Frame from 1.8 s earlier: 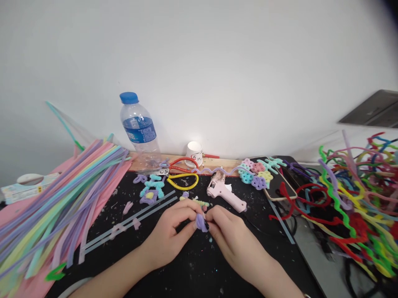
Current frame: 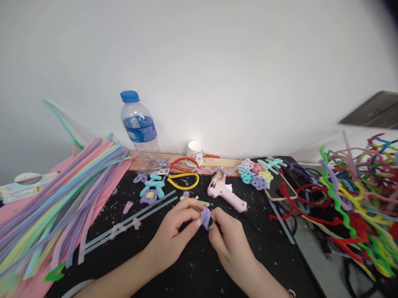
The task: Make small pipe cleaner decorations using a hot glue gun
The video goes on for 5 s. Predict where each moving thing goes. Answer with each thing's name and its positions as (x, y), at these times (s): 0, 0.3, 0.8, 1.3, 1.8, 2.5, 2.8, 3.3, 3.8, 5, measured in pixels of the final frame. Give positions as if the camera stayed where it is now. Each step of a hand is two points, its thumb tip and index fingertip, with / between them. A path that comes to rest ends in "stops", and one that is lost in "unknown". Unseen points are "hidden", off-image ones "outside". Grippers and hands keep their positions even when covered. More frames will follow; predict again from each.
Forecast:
left hand: (201, 219)/(207, 228) (201, 220)/(204, 230) (200, 220)/(205, 229) (198, 221)/(205, 229) (201, 218)/(207, 224) (202, 224)/(208, 215) (199, 222)/(206, 214) (194, 218)/(199, 226) (191, 217)/(197, 227) (198, 212)/(204, 205)
right hand: (212, 222)/(216, 234) (212, 217)/(216, 230) (210, 218)/(213, 231) (213, 216)/(216, 230) (214, 219)/(216, 232) (211, 213)/(208, 222) (206, 216)/(206, 216) (207, 220)/(202, 213) (207, 224)/(196, 212) (209, 214)/(204, 205)

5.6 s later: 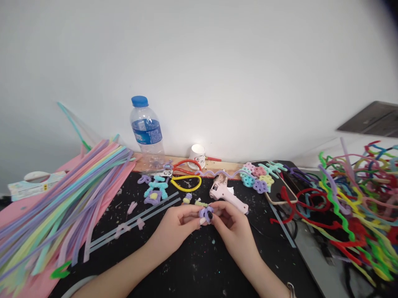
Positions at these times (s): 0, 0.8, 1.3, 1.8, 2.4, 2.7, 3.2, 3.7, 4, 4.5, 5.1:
purple pipe cleaner: (206, 214) (204, 220) (203, 221) (203, 219) (203, 219) (207, 224) (220, 209) (215, 200) (209, 227) (211, 210) (207, 205)
left hand: (206, 221)/(212, 209) (201, 210)/(209, 206) (202, 217)/(213, 212) (205, 219)/(204, 211) (204, 215)/(201, 217) (208, 224)/(201, 221) (186, 222)/(192, 227) (180, 201)/(185, 182) (205, 228)/(203, 248) (190, 210)/(182, 223) (184, 198)/(188, 198)
right hand: (211, 214)/(209, 208) (207, 219)/(209, 217) (209, 216)/(212, 217) (210, 214)/(212, 218) (213, 216)/(213, 219) (215, 212)/(218, 220) (257, 189)/(257, 199) (243, 200)/(247, 209) (221, 213)/(226, 223) (232, 206)/(236, 222) (241, 200)/(246, 216)

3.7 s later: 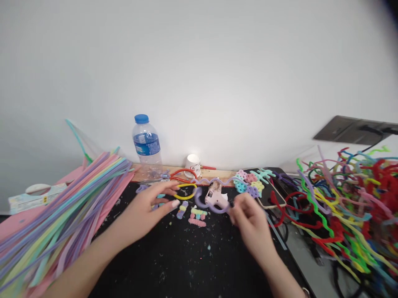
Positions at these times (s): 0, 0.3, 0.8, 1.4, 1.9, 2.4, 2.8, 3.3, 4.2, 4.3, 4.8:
purple pipe cleaner: (208, 205) (203, 231) (205, 215) (202, 210) (200, 228) (197, 224) (194, 231) (199, 245) (199, 229) (198, 227) (197, 241)
left hand: (176, 206)/(181, 189) (200, 232)/(198, 251) (185, 216)/(178, 230) (179, 205)/(184, 205) (196, 229)/(205, 220) (193, 224)/(200, 222) (191, 225)/(194, 236) (196, 238)/(199, 253) (195, 227)/(194, 233) (197, 226)/(193, 229) (199, 235)/(189, 250)
right hand: (233, 203)/(237, 212) (213, 216)/(218, 226) (223, 210)/(228, 225) (232, 204)/(237, 219) (205, 232)/(205, 239) (207, 228)/(209, 239) (207, 228)/(209, 240) (204, 230)/(205, 242) (211, 220)/(216, 237) (210, 221)/(214, 237) (206, 232)/(212, 246)

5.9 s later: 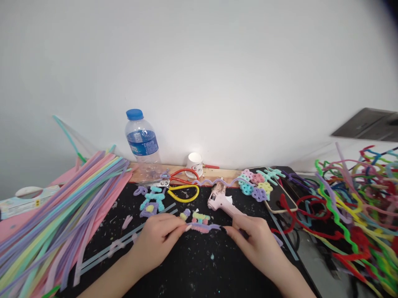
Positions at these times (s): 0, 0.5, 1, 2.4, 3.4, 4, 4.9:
purple pipe cleaner: (211, 227) (258, 196) (266, 246) stops
left hand: (185, 222)/(186, 232) (178, 210)/(175, 218) (193, 229)/(200, 224) (193, 232)/(195, 225) (191, 228)/(194, 231) (191, 224)/(194, 225) (178, 212)/(186, 210)
right hand: (228, 225)/(242, 239) (265, 199)/(260, 196) (218, 226)/(209, 219) (209, 233)/(203, 235) (210, 232)/(205, 237) (210, 226)/(204, 228) (208, 180)/(207, 184)

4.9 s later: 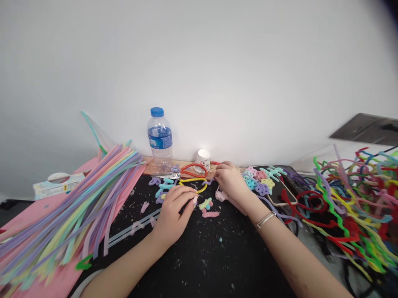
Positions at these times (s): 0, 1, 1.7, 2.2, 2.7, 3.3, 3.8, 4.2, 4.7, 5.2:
wavy lavender pipe cleaner: (213, 178) (208, 212) (211, 221) (215, 219) (210, 226) (220, 227) (218, 227) (220, 226) (220, 225) (220, 222)
left hand: (193, 199)/(200, 197) (202, 204)/(207, 220) (200, 199)/(208, 211) (197, 197)/(205, 193) (201, 201)/(201, 218) (211, 230)/(211, 235) (207, 225)/(209, 234) (205, 222)/(208, 232) (204, 220)/(207, 227) (207, 223)/(204, 233)
right hand: (217, 175)/(215, 178) (213, 217)/(209, 215) (217, 224)/(215, 229) (221, 225)/(221, 238) (215, 232)/(224, 245) (230, 223)/(238, 235) (229, 224)/(237, 232) (233, 222)/(239, 230) (232, 220)/(238, 230) (233, 219)/(237, 228)

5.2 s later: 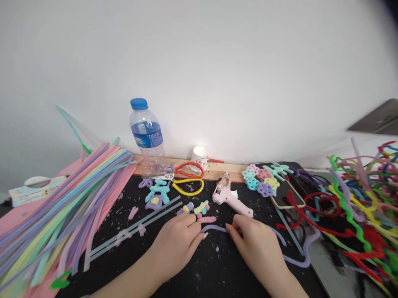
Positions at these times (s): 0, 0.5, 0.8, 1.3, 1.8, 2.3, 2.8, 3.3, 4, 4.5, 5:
wavy lavender pipe cleaner: (217, 228) (212, 235) (209, 235) (207, 239) (209, 250) (210, 249) (213, 250) (214, 244) (212, 240) (211, 239) (216, 242)
left hand: (202, 230)/(198, 241) (204, 232)/(199, 244) (211, 233)/(206, 231) (209, 225)/(207, 239) (208, 227)/(202, 241) (209, 233)/(207, 237) (215, 240)/(209, 247) (212, 237)/(212, 237) (204, 239)/(212, 233) (204, 240)/(211, 243) (204, 239)/(208, 245)
right hand: (231, 224)/(236, 235) (219, 238)/(213, 244) (217, 240)/(213, 253) (211, 246)/(209, 259) (212, 248)/(215, 256) (210, 251)/(213, 262) (218, 241)/(219, 246) (220, 232)/(226, 249) (219, 235)/(222, 253) (221, 234)/(220, 246) (216, 247)/(212, 244)

